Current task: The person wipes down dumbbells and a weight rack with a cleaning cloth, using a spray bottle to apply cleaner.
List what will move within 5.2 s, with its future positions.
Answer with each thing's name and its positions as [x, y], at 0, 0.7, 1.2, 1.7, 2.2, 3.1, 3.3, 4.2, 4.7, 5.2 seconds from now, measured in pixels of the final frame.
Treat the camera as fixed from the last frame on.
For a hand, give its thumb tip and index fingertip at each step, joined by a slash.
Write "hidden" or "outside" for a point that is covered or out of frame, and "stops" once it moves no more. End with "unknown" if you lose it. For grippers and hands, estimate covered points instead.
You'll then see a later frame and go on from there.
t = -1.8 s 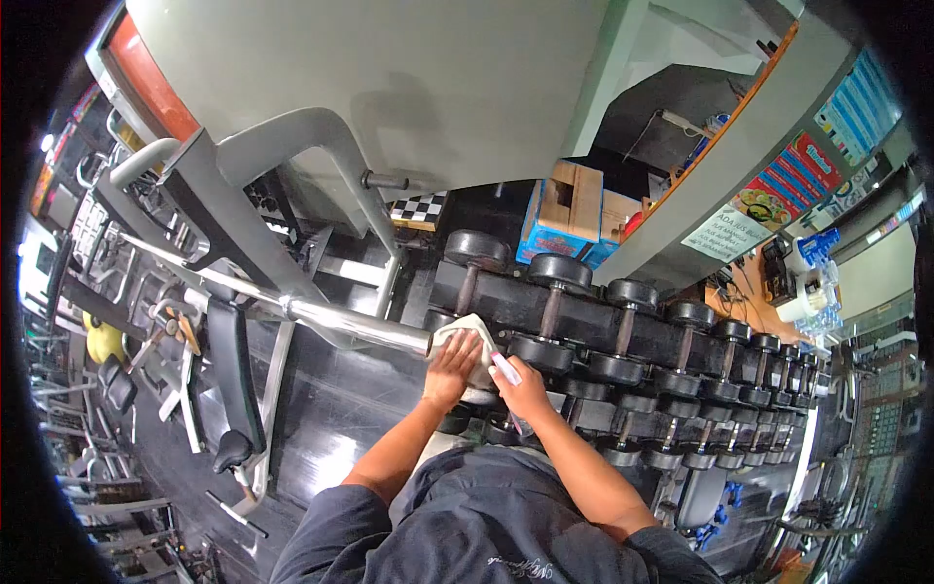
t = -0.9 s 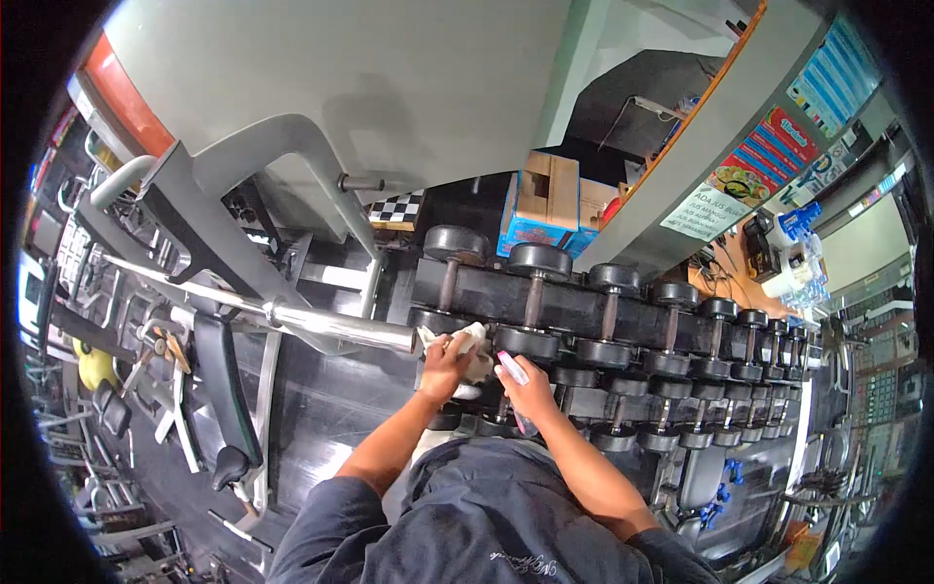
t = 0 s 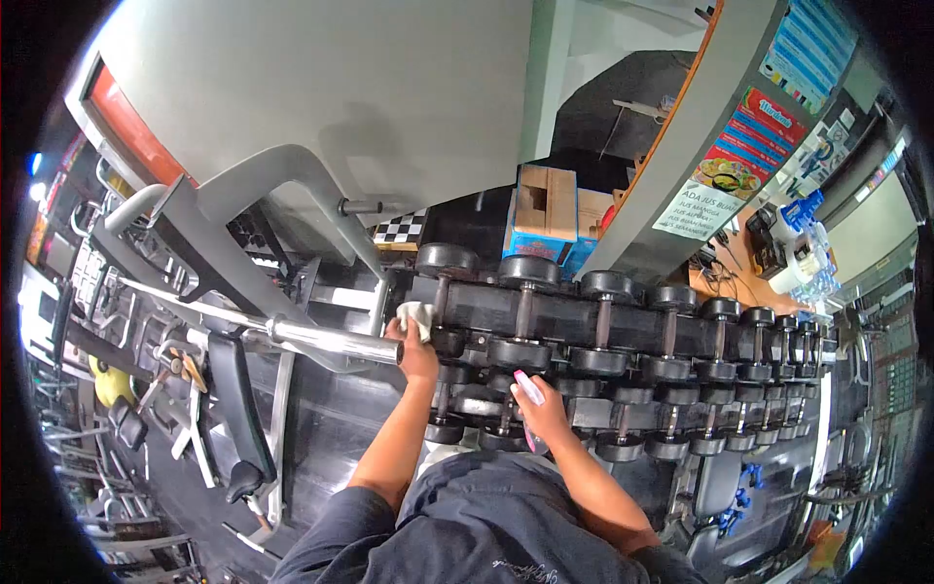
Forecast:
white cleaning cloth: [416, 317] [435, 289] [448, 278] [469, 279] [440, 239] [437, 269] [474, 281] [415, 271] [432, 229] [423, 235]
clear spray bottle with pink nozzle: [528, 401] [553, 400] [546, 401] [546, 408] [544, 403] [510, 380] [501, 379] [505, 377] [509, 378] [517, 382]
left hand: [417, 340]/[413, 316] [426, 287]/[422, 283] [441, 286]/[435, 274] [459, 288]/[458, 284] [438, 263]/[431, 242] [427, 273]/[438, 269] [458, 284]/[466, 279] [418, 276]/[415, 275] [425, 245]/[418, 232] [418, 238]/[416, 232]
right hand: [513, 387]/[522, 395] [538, 387]/[546, 394] [532, 389]/[536, 395] [531, 395]/[537, 401] [531, 386]/[536, 395] [498, 365]/[503, 375] [489, 362]/[494, 372] [496, 357]/[499, 367] [500, 359]/[503, 368] [509, 363]/[511, 371]

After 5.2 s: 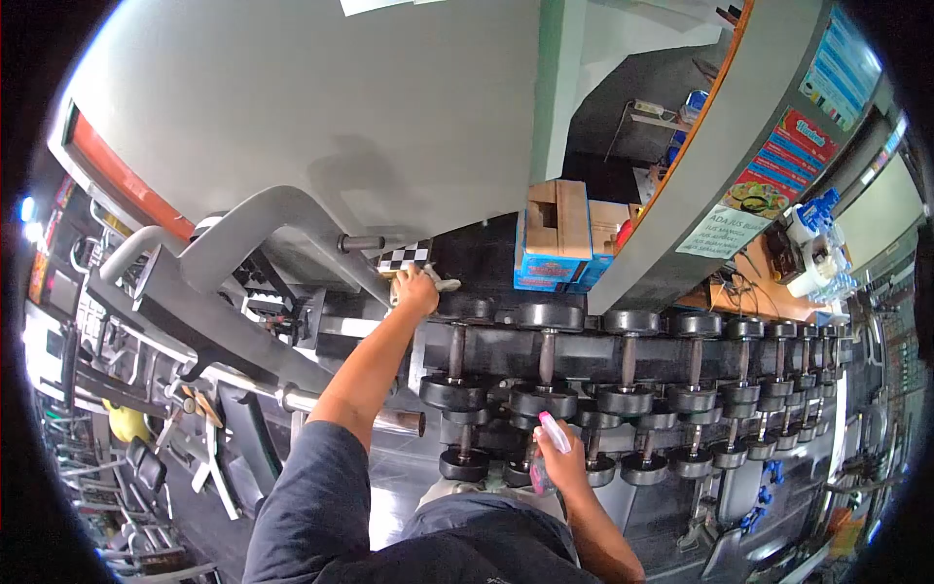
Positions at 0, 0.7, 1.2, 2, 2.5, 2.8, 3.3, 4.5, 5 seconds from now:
white cleaning cloth: [432, 280] [509, 299] [473, 290] [566, 300] [580, 304] [538, 287] [545, 292] [559, 314] [587, 306]
clear spray bottle with pink nozzle: [547, 447] [560, 451] [585, 473] [610, 475] [637, 454] [643, 455] [651, 446] [638, 452] [648, 448]
left hand: [427, 285]/[424, 277] [492, 303]/[492, 300] [466, 289]/[466, 282] [539, 306]/[548, 299] [568, 305]/[567, 300] [532, 291]/[542, 292] [541, 306]/[546, 296] [561, 344]/[575, 316] [589, 343]/[586, 339]
right hand: [538, 430]/[540, 435] [550, 434]/[552, 439] [580, 456]/[578, 456] [604, 459]/[601, 461] [629, 437]/[625, 436] [637, 439]/[633, 438] [645, 428]/[642, 428] [633, 434]/[628, 431] [641, 428]/[637, 429]

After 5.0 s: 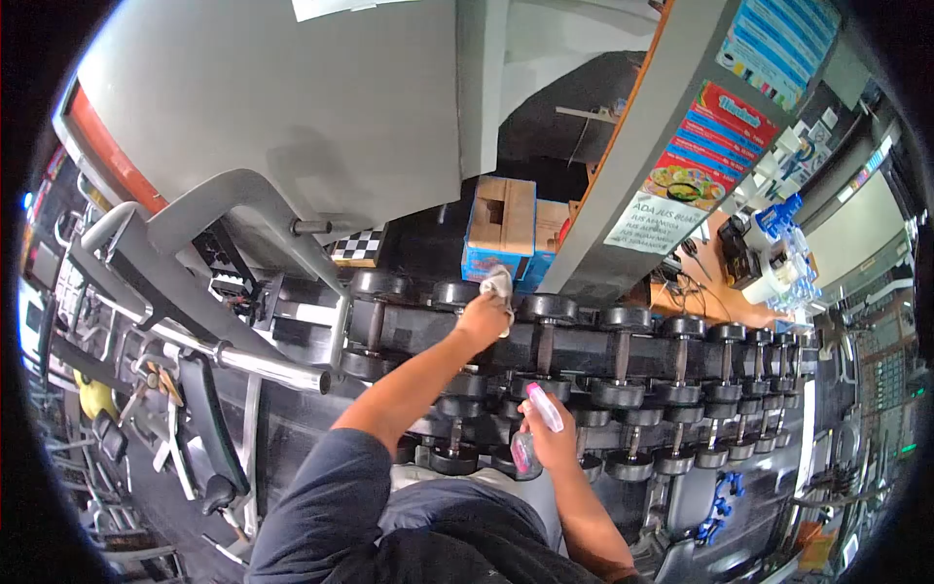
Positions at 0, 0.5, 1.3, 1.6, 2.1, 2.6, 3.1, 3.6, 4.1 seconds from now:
white cleaning cloth: [498, 288] [506, 281] [432, 309] [445, 313] [481, 326] [469, 321] [435, 321] [441, 315] [474, 327]
clear spray bottle with pink nozzle: [536, 428] [561, 444] [559, 448] [554, 443] [553, 439] [576, 447] [576, 444] [567, 439] [559, 437]
left hand: [498, 324]/[496, 320] [503, 328]/[497, 324] [450, 318]/[446, 315] [447, 306]/[445, 311] [484, 340]/[485, 340] [462, 317]/[463, 318] [425, 312]/[427, 311] [449, 326]/[442, 320] [467, 341]/[466, 328]
right hand: [526, 405]/[525, 406] [557, 425]/[554, 424] [558, 427]/[555, 423] [552, 420]/[549, 417] [548, 414]/[546, 416] [578, 423]/[575, 421] [580, 419]/[577, 413] [569, 411]/[565, 411] [559, 413]/[556, 409]

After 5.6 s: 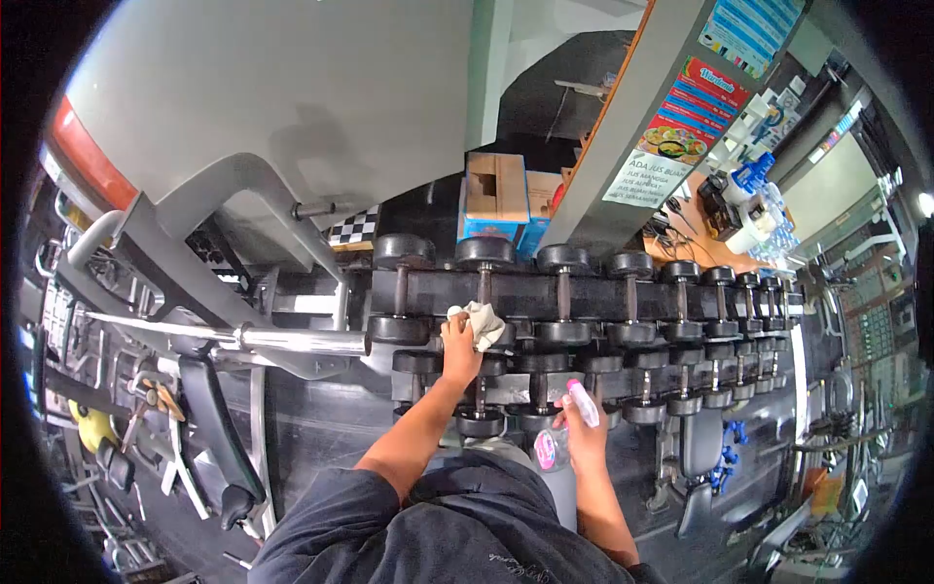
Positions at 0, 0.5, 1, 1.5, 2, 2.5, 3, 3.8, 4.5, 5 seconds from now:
white cleaning cloth: [480, 323] [458, 318] [464, 338] [434, 339] [472, 321] [527, 340] [517, 325] [532, 322] [544, 324] [558, 324]
clear spray bottle with pink nozzle: [566, 422] [562, 454] [617, 418] [606, 424] [572, 442] [599, 426] [645, 405] [648, 403] [644, 432] [642, 432]
left hand: [476, 343]/[478, 319] [461, 327]/[455, 315] [460, 361]/[456, 341] [455, 348]/[445, 341] [478, 344]/[476, 328] [518, 345]/[522, 340] [532, 349]/[530, 342] [539, 342]/[533, 333] [543, 338]/[543, 323] [559, 339]/[561, 330]
right hand: [567, 397]/[564, 397] [563, 428]/[561, 423] [616, 395]/[612, 387] [603, 401]/[599, 392] [572, 417]/[571, 407] [597, 403]/[594, 395] [642, 385]/[638, 384] [645, 381]/[640, 379] [643, 410]/[641, 403] [642, 409]/[640, 405]

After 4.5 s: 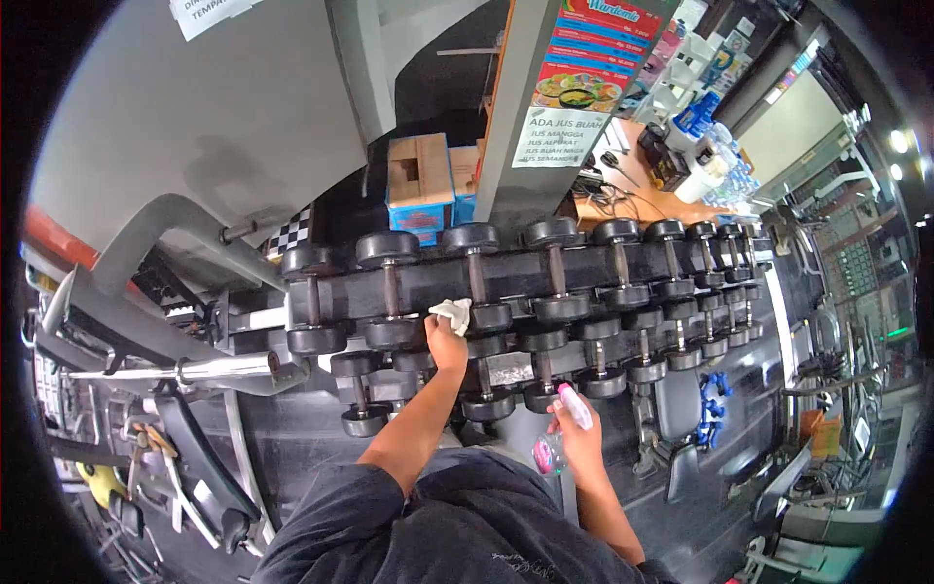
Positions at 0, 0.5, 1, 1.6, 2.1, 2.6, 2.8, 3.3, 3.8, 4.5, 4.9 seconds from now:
white cleaning cloth: [452, 314] [464, 313] [461, 315] [500, 307] [526, 306] [483, 274] [491, 281] [470, 280] [435, 242] [445, 225] [512, 249]
clear spray bottle with pink nozzle: [562, 428] [558, 428] [570, 419] [601, 424] [612, 428] [605, 423] [599, 425] [593, 422] [590, 419] [582, 413] [597, 418]
left hand: [454, 329]/[451, 313] [467, 328]/[468, 319] [468, 341]/[466, 325] [494, 332]/[505, 323] [518, 323]/[521, 318] [475, 286]/[483, 280] [474, 285]/[484, 283] [462, 287]/[460, 283] [442, 252]/[439, 246] [454, 235]/[449, 231] [498, 263]/[507, 254]
right hand: [557, 404]/[557, 395] [555, 404]/[555, 397] [569, 395]/[568, 388] [603, 401]/[600, 399] [614, 404]/[611, 406] [608, 398]/[605, 396] [604, 398]/[599, 391] [596, 394]/[592, 389] [591, 391]/[592, 385] [584, 385]/[582, 380] [599, 394]/[596, 391]

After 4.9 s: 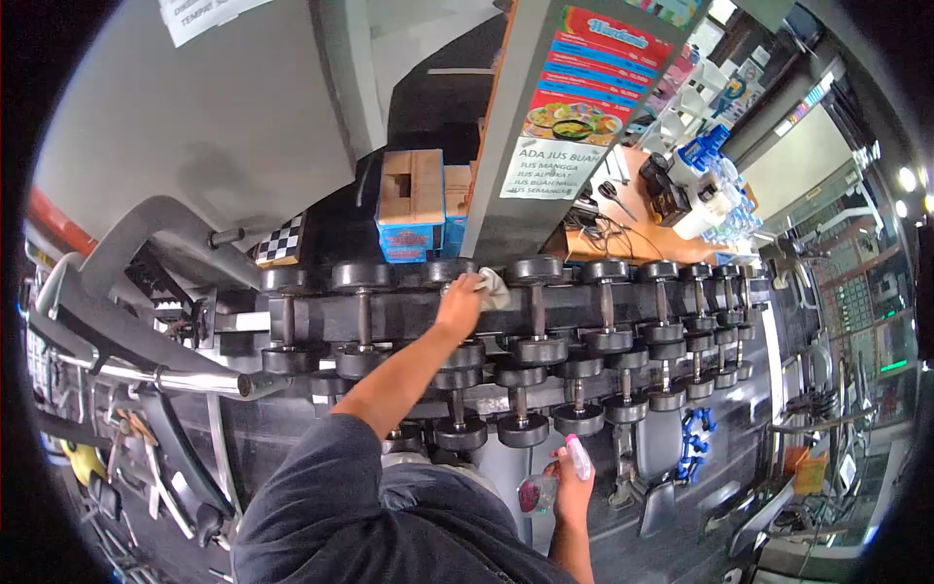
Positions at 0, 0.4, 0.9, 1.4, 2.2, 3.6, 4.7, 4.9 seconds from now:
white cleaning cloth: [490, 288] [475, 263] [482, 270] [473, 268] [540, 330] [547, 324] [542, 319] [549, 324]
clear spray bottle with pink nozzle: [558, 474] [566, 484] [560, 478] [566, 496] [559, 556] [585, 519] [594, 525] [596, 529]
left hand: [474, 301]/[485, 293] [462, 279]/[475, 266] [466, 276]/[473, 271] [499, 303]/[494, 300] [530, 343]/[537, 329] [532, 337]/[545, 332] [527, 336]/[537, 329] [543, 338]/[552, 331]
right hand: [561, 452]/[560, 446] [575, 461]/[572, 457] [565, 455]/[562, 454] [575, 474]/[571, 474] [573, 539]/[572, 532] [599, 498]/[594, 497] [610, 506]/[608, 502] [613, 510]/[609, 507]

